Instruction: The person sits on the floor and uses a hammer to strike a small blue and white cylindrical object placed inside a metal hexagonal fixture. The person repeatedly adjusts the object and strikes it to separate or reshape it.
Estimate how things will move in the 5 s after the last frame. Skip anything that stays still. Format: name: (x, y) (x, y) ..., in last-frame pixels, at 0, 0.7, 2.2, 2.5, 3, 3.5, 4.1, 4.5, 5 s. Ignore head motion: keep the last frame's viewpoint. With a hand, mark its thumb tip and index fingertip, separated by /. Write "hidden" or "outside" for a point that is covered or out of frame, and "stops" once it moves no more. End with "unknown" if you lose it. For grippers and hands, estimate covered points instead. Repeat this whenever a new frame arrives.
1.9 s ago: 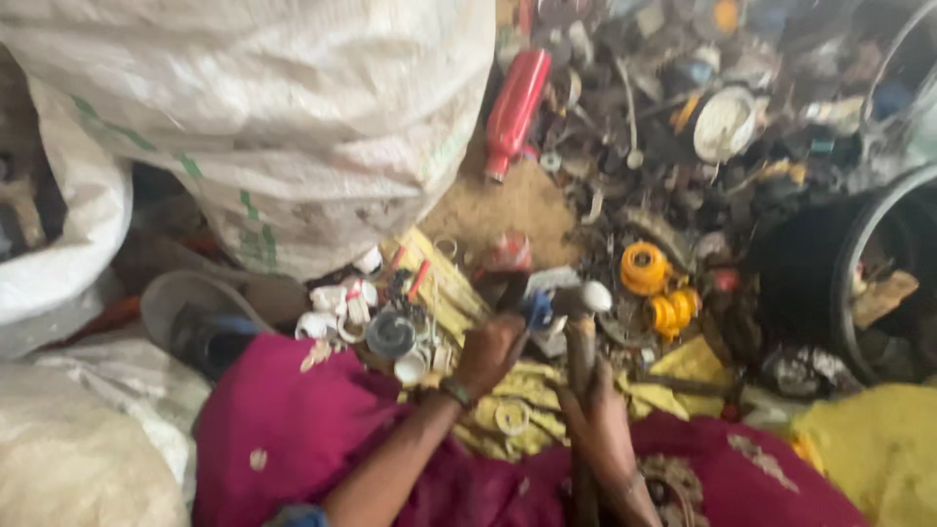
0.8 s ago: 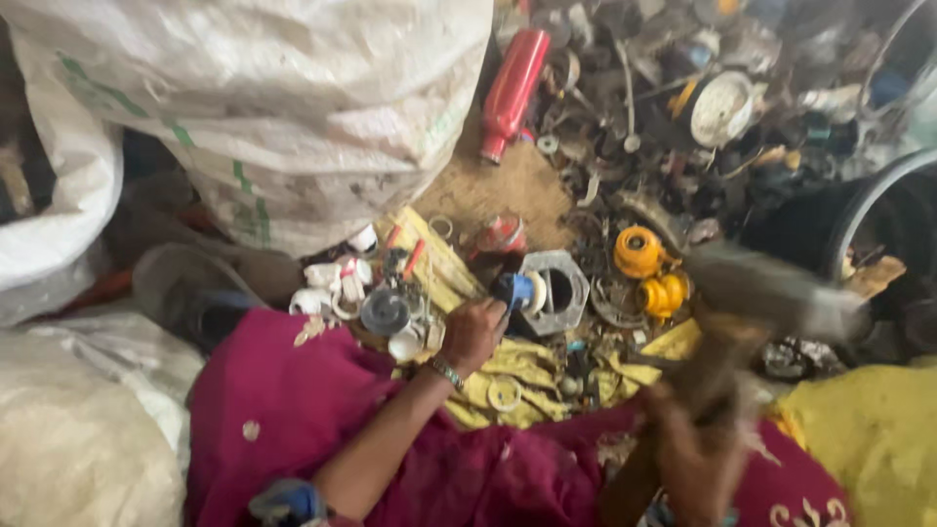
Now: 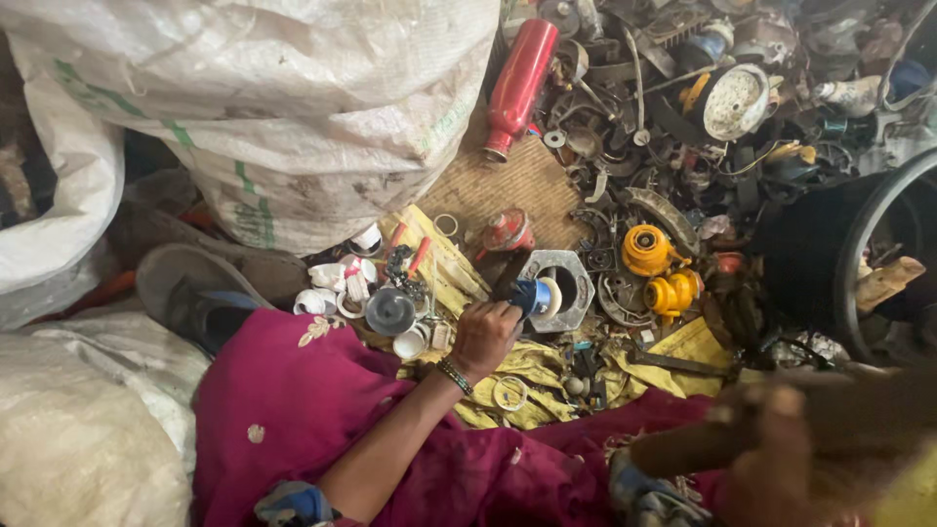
wooden-handled hammer: (820, 422) (599, 394) (580, 410) (578, 408) (565, 406) (616, 388) (634, 375) (603, 375) (796, 418)
blue and white cylindrical part: (539, 296) (538, 298) (528, 301) (524, 302) (556, 306) (563, 299) (567, 308) stops
left hand: (520, 325)/(514, 319) (520, 312)/(510, 305) (495, 292)/(506, 281) (533, 328)/(510, 273) (556, 332)/(542, 280) (565, 326)/(549, 281) (567, 331)/(559, 293) (564, 333)/(561, 290) (555, 345)/(553, 268)
right hand: (768, 389)/(794, 381) (590, 394)/(595, 378) (566, 393)/(569, 392) (564, 391)/(568, 386) (552, 388)/(553, 389) (593, 396)/(620, 373) (608, 393)/(639, 367) (599, 383)/(636, 355) (713, 435)/(774, 434)

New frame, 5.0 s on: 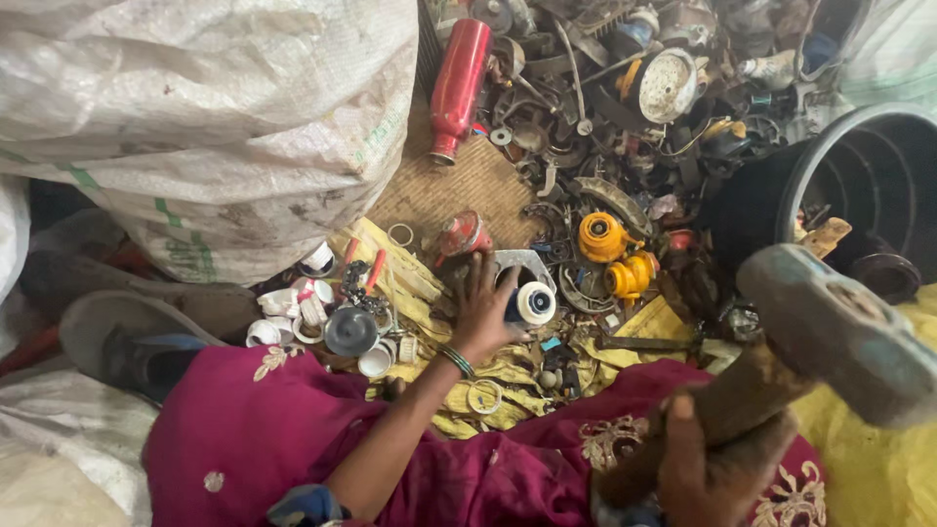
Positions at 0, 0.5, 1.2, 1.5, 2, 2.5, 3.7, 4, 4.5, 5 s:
wooden-handled hammer: (754, 384) (666, 365) (627, 382) (820, 400) (590, 383) (815, 381) (733, 357) (827, 400) (830, 378) (569, 348)
left hand: (527, 339)/(516, 264) (471, 287)/(457, 230) (466, 276)/(453, 241) (465, 284)/(453, 250) (463, 280)/(454, 244) (461, 276)/(448, 243) (449, 270)/(435, 240) (448, 269)/(433, 239) (448, 271)/(434, 242) (449, 265)/(433, 233)
right hand: (681, 410)/(736, 401) (629, 379)/(643, 359) (616, 363)/(619, 357) (785, 397)/(795, 373) (580, 361)/(584, 357) (722, 355)/(733, 329) (706, 372)/(699, 363) (736, 406)/(739, 375) (745, 391)/(742, 365) (553, 349)/(564, 343)

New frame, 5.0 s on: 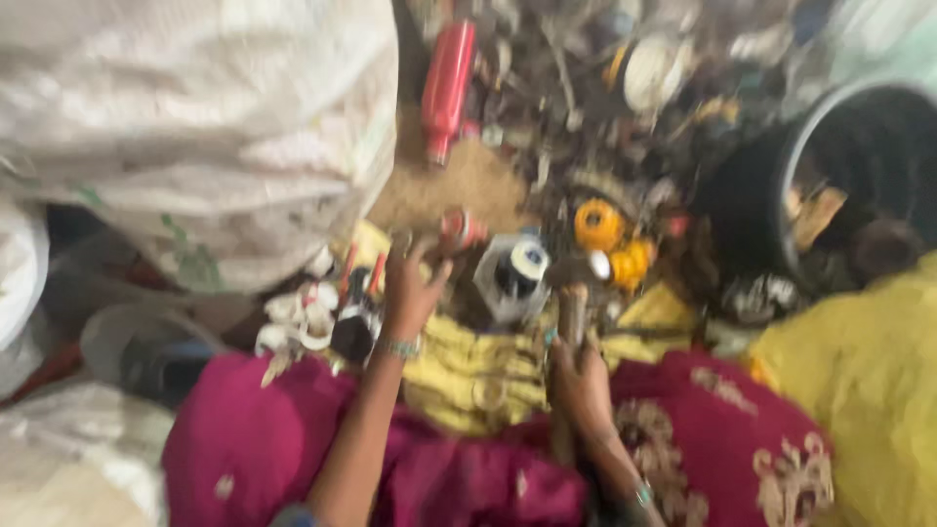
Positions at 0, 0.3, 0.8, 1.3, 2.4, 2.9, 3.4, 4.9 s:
wooden-handled hammer: (570, 337) (599, 362) (582, 384) stops
blue and white cylindrical part: (526, 263) (526, 263) (529, 280) (519, 271) (516, 285) (480, 279) (459, 259) (455, 296)
blue plastic fragments: hidden hidden hidden hidden hidden (489, 295) (480, 281) (489, 317)
left hand: (450, 264)/(433, 234) (489, 297)/(473, 255) (516, 303)/(531, 271) (490, 267)/(500, 254) (524, 310)/(518, 277) (476, 267)/(475, 269) (473, 260)/(465, 256) (491, 281)/(507, 284)
right hand: (558, 340)/(569, 334) (595, 341)/(588, 353) (567, 358)/(579, 345) (563, 297)/(564, 262) (518, 331)/(527, 277) (547, 249)/(537, 228) (538, 238)/(529, 227) (595, 251)/(597, 245)

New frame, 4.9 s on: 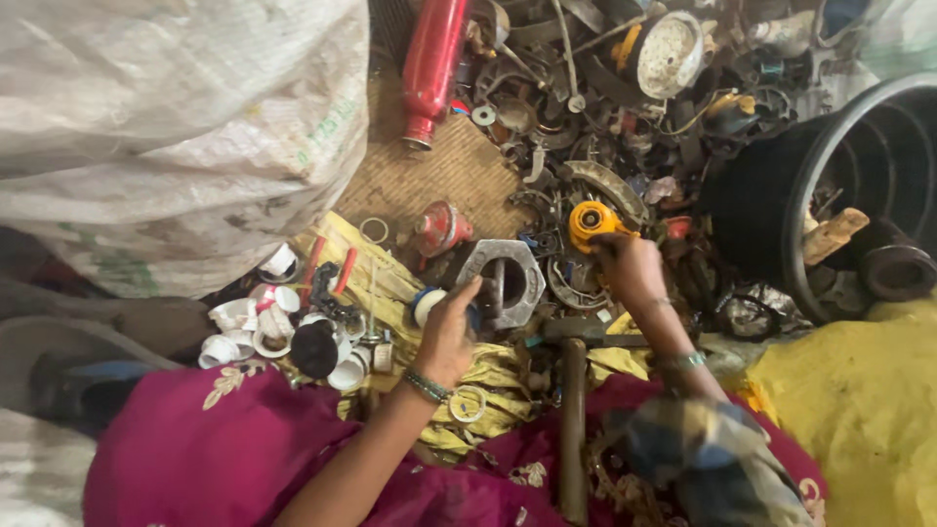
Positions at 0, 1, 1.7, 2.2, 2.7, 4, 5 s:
blue plastic fragments: (471, 316) (463, 318) (456, 311) (445, 305) (414, 305) (421, 301) (434, 340)
left hand: (475, 278)/(492, 281) (458, 275)/(469, 276) (453, 274)/(471, 274) (443, 265)/(450, 271) (406, 264)/(420, 266) (413, 264)/(431, 262) (438, 301)/(445, 314)
right hand: (588, 249)/(590, 242) (561, 238)/(561, 224) (543, 236)/(541, 225) (535, 338)/(534, 336) (485, 338)/(477, 324) (496, 336)/(499, 322) (623, 251)/(638, 262)

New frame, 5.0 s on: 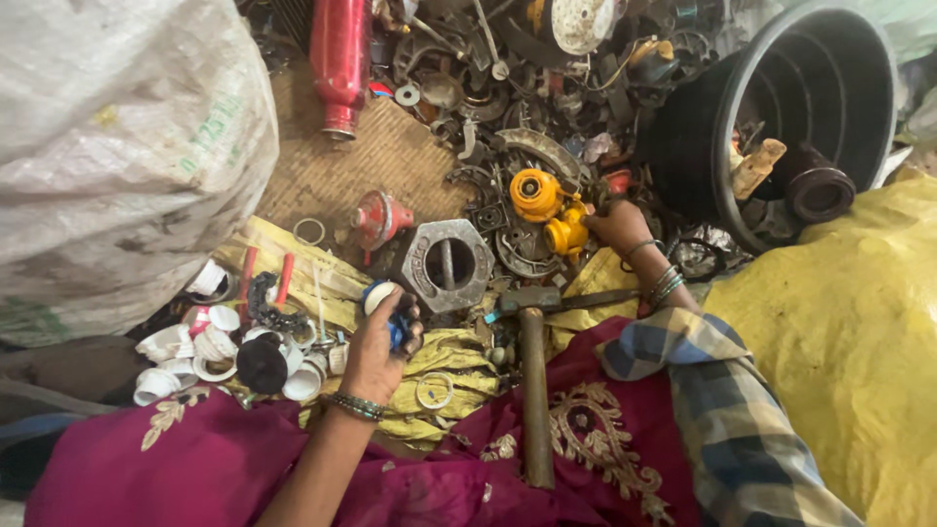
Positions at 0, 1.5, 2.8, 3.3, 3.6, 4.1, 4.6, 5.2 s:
wooden-handled hammer: (534, 373) (534, 373) (534, 373) (534, 373) (534, 373) (534, 373) (537, 374) (577, 321)
yellow gas regulator with spout: (534, 193) (535, 205) (538, 220) stops
yellow gas regulator with blue underside: (570, 230) (451, 188) stops
blue plastic fragments: (398, 332) (413, 326) (319, 336) hidden hidden hidden hidden hidden
left hand: (395, 293)/(405, 304) (410, 289)/(425, 292) (274, 309)/(292, 288) unknown
right hand: (573, 214)/(589, 222) (554, 231)/(553, 225) (638, 190)/(614, 181) (638, 192)/(616, 188) (668, 188)/(653, 181) (525, 282)/(529, 275) (516, 311)/(537, 264) (585, 212)/(602, 182)

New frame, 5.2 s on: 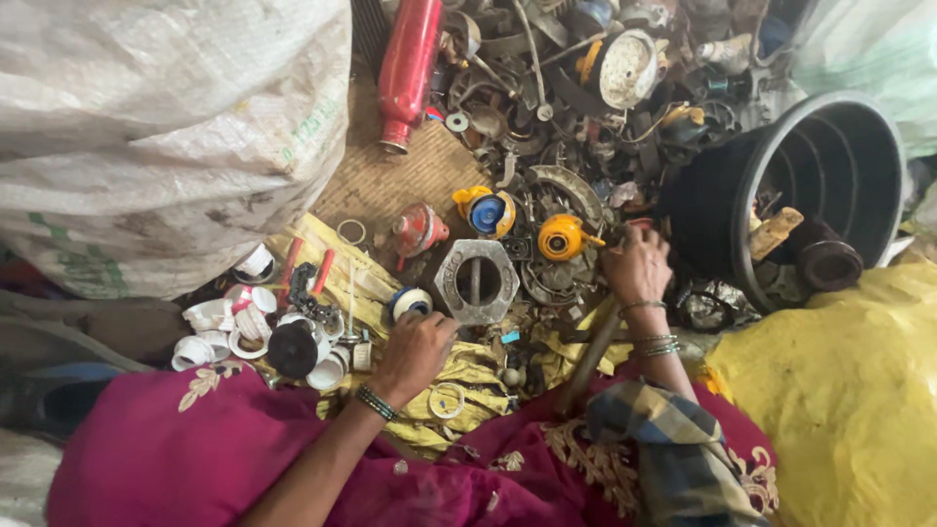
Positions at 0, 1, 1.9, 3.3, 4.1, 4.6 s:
wooden-handled hammer: (593, 351) (599, 320) stops
blue and white cylindrical part: (410, 306) (410, 306) (413, 311) (489, 323) (594, 271) (685, 273)
yellow gas regulator with blue underside: (486, 211) (487, 210) (503, 225) stops
left hand: (452, 337)/(455, 324) (448, 313)/(445, 306) (354, 229)/(351, 222) (501, 348)/(488, 291) (390, 256)/(370, 224) (284, 261)/(275, 248)
right hand: (602, 252)/(621, 227) (505, 215)/(524, 199) (429, 316)/(410, 277) (521, 324)/(504, 308) (620, 267)/(600, 261) (715, 267)/(693, 256)

